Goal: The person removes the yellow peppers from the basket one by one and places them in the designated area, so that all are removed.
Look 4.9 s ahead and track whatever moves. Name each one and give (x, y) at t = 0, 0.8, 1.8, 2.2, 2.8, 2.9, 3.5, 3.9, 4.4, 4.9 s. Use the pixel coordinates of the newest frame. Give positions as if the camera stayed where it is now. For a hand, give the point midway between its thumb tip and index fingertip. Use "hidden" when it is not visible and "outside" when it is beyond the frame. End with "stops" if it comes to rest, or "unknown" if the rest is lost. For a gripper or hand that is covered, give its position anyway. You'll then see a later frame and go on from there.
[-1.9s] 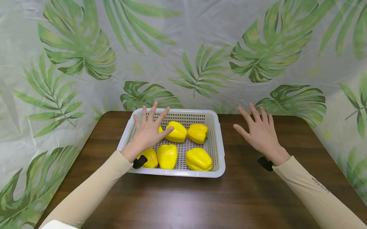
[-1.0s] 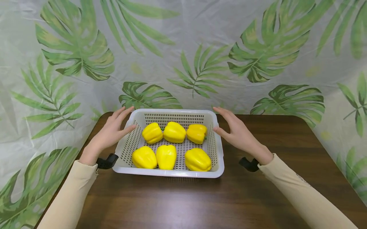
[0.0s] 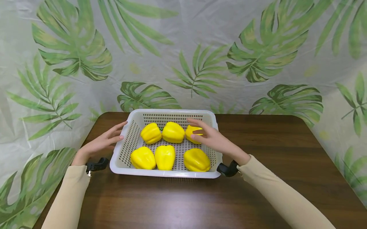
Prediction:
yellow bell pepper: (165, 157) (165, 157) (165, 157) (165, 157) (164, 157) (165, 157) (167, 149) (174, 143) (186, 137) (197, 131)
right hand: (191, 128) (177, 139) (170, 149) (169, 149) (166, 151) (167, 151) (171, 141) (178, 135) (191, 129) (202, 123)

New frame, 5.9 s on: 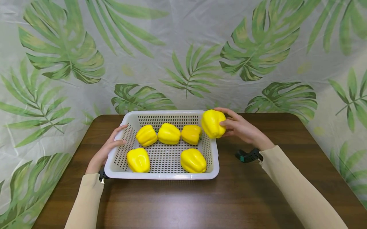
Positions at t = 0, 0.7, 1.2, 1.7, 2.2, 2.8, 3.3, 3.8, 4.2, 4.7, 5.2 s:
yellow bell pepper: (213, 124) (225, 124) (230, 127) (231, 132) stops
right hand: (219, 116) (232, 116) (236, 119) (235, 125) (235, 127) (236, 127) (241, 123) (243, 119) (233, 120) (218, 124) (206, 131)

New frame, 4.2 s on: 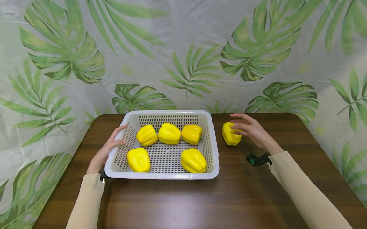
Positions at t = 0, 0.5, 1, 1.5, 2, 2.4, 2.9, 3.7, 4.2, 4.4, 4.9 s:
yellow bell pepper: (193, 160) (193, 160) (193, 160) (193, 160) (193, 160) (193, 160) (191, 161) (189, 162) (187, 156) (188, 151) (194, 144)
right hand: (234, 120) (218, 124) (207, 131) (195, 140) (190, 147) (188, 151) (188, 154) (187, 159) (188, 150) (190, 145) (199, 136)

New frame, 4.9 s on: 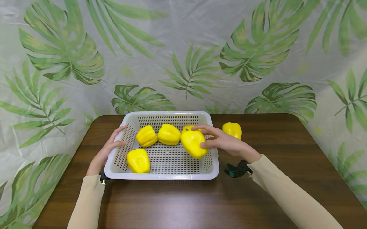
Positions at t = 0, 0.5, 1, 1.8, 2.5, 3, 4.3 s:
yellow bell pepper: (194, 144) (203, 139) (214, 133) (230, 130) (243, 131) (251, 130) (250, 135)
right hand: (199, 137) (208, 131) (221, 126) (236, 124) (249, 125) (256, 124) (255, 129)

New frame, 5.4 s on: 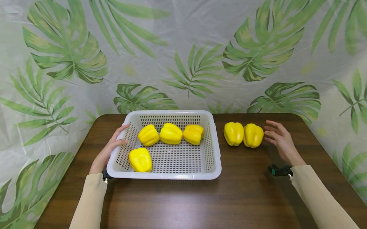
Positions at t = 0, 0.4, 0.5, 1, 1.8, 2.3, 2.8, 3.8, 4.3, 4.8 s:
yellow bell pepper: (171, 134) (171, 134) (171, 134) (171, 134) (171, 134) (171, 134) (171, 134) (170, 136) (168, 139) (168, 140)
right hand: (267, 126) (262, 124) (260, 124) (242, 122) (211, 118) (196, 117) (185, 121) (172, 128) (171, 134) (169, 136)

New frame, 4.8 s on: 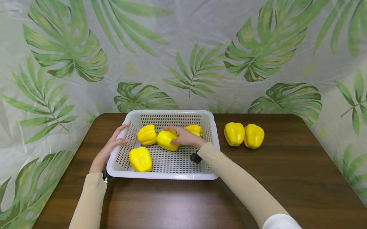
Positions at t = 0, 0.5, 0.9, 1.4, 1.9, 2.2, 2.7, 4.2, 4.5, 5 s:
yellow bell pepper: (168, 140) (167, 141) (166, 139) (168, 140) (172, 136) (176, 133) (182, 129) (215, 121) (223, 121) (235, 124)
right hand: (169, 136) (168, 136) (167, 134) (170, 134) (174, 130) (178, 127) (184, 124) (220, 115) (228, 116) (241, 118)

